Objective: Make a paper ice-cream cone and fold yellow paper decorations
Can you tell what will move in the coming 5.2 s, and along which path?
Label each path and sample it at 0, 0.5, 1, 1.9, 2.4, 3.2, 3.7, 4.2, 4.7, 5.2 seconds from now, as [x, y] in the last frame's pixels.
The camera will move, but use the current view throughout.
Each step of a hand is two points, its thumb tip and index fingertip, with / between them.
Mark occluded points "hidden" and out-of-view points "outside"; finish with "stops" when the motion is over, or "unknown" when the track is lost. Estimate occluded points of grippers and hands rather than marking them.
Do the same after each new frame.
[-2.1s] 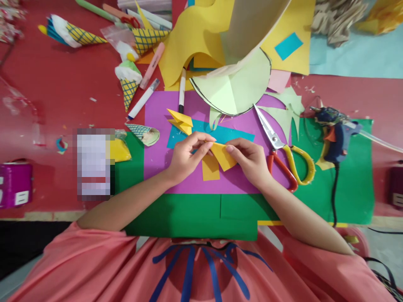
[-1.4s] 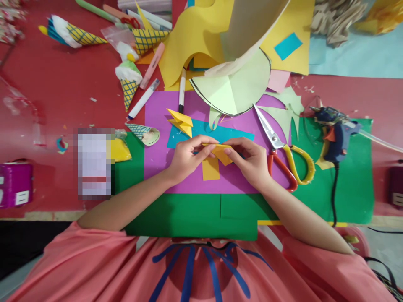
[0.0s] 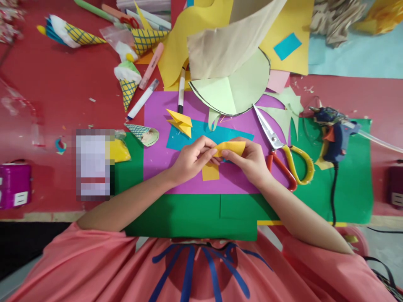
yellow origami paper: [229, 149] [225, 145] [224, 139] [227, 139] [228, 139] [231, 144] [231, 147] [224, 150] [223, 153] [220, 157]
left hand: [218, 151]/[215, 152] [216, 149]/[210, 161] [217, 147]/[215, 143] [215, 153]/[221, 130] [219, 160]/[221, 127] [218, 164]/[228, 136] [215, 158]/[230, 141] [217, 155]/[222, 146] [223, 159]/[210, 155] [221, 158]/[213, 158]
right hand: [221, 151]/[223, 148] [218, 157]/[217, 149] [224, 148]/[227, 152] [225, 147]/[229, 154] [225, 147]/[231, 154] [225, 148]/[225, 148] [223, 151]/[227, 153] [223, 153]/[226, 158] [224, 156]/[226, 162] [221, 158]/[221, 162]

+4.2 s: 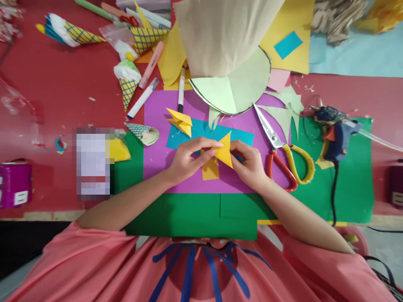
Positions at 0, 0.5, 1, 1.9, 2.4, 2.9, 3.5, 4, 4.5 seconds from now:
yellow origami paper: [224, 149] [223, 152] [220, 156] [217, 165] [215, 160] [213, 162] [218, 148] [219, 145] [220, 151]
left hand: [217, 154]/[222, 145] [223, 158]/[210, 154] [221, 157]/[213, 157] [222, 166]/[219, 161] [217, 149]/[207, 152] [216, 149]/[203, 154] [220, 158]/[209, 155] [221, 157]/[218, 160] [220, 159]/[216, 162]
right hand: [223, 152]/[226, 157] [225, 155]/[226, 161] [221, 157]/[221, 161] [222, 158]/[214, 160] [221, 158]/[217, 160] [218, 161]/[214, 164] [217, 157]/[222, 152] [221, 152]/[219, 151] [218, 155]/[217, 161]

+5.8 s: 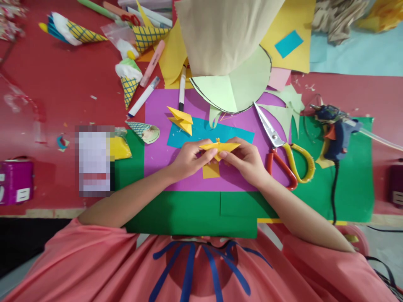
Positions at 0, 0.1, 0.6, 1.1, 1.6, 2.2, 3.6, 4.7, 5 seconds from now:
yellow origami paper: [219, 148] [218, 148] [219, 151] [221, 155] [225, 143] [224, 146] [220, 141] [216, 147] [218, 152]
left hand: [218, 149]/[213, 159] [217, 148]/[213, 157] [216, 149]/[212, 159] [221, 152]/[207, 160] [220, 156]/[216, 149] [220, 152]/[212, 148] [213, 145]/[212, 138] [217, 147]/[212, 157] [220, 157]/[213, 162]
right hand: [220, 152]/[222, 153] [222, 150]/[225, 151] [231, 145]/[228, 135] [219, 159]/[219, 158] [222, 150]/[227, 152] [222, 149]/[229, 148] [221, 149]/[224, 151] [218, 154]/[221, 157] [222, 151]/[227, 151]

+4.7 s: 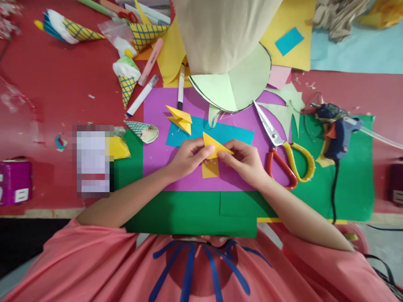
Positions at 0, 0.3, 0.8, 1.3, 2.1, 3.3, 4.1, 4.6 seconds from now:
left hand: [216, 146]/[212, 157] [220, 156]/[213, 162] [221, 154]/[213, 161] [220, 150]/[206, 166] [224, 155]/[209, 167] [216, 152]/[217, 154] [221, 157]/[213, 139] [217, 149]/[209, 148]
right hand: [218, 153]/[220, 156] [221, 151]/[226, 150] [226, 144]/[222, 150] [227, 148]/[222, 155] [228, 149]/[224, 150] [219, 153]/[222, 148] [227, 148]/[228, 148] [223, 148]/[228, 144]

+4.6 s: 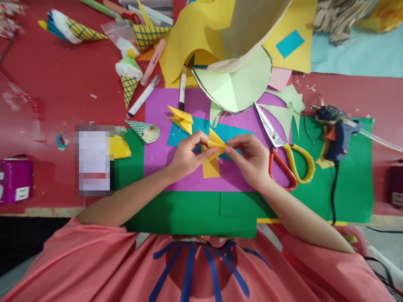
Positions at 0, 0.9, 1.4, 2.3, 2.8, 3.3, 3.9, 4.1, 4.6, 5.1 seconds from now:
yellow origami paper: [216, 143] [215, 145] [216, 145] [218, 153] [218, 154] [216, 148] [218, 150] [218, 154] [221, 145] [219, 160]
left hand: [217, 150]/[210, 148] [220, 149]/[210, 130] [221, 148]/[215, 146] [217, 148]/[221, 149] [215, 148]/[223, 148] [222, 149]/[216, 151] [220, 152]/[217, 152] [220, 154]/[213, 161] stops
right hand: [224, 149]/[228, 145] [219, 151]/[222, 149] [222, 147]/[227, 152] [227, 147]/[230, 151] [227, 142]/[228, 149] [223, 148]/[225, 150] [222, 150]/[226, 162] [221, 153]/[231, 167] [228, 143]/[229, 160] [224, 150]/[225, 161]

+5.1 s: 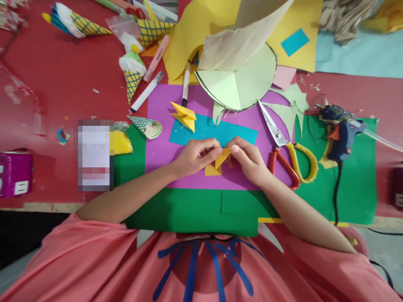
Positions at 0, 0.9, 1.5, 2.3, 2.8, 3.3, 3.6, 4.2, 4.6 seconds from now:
yellow origami paper: [222, 157] [223, 161] [218, 144] [224, 132] stops
yellow origami paper: [185, 117] [185, 117] [186, 122] [216, 149] [216, 149] [214, 149] [212, 153] [215, 144] [215, 140]
left hand: [224, 150]/[215, 159] [226, 159]/[217, 169] [191, 123]/[190, 116] [209, 135]/[214, 145] [219, 148]/[215, 151] [215, 149]/[211, 151] [217, 158]/[214, 155] [216, 154]/[212, 149] [216, 149]/[207, 148]
right hand: [228, 146]/[228, 158] [226, 146]/[229, 158] [232, 137]/[229, 137] [223, 147]/[226, 150] [221, 150]/[223, 151] [222, 152]/[222, 152] [223, 156]/[219, 152] [226, 153]/[224, 155] [223, 151]/[225, 151]

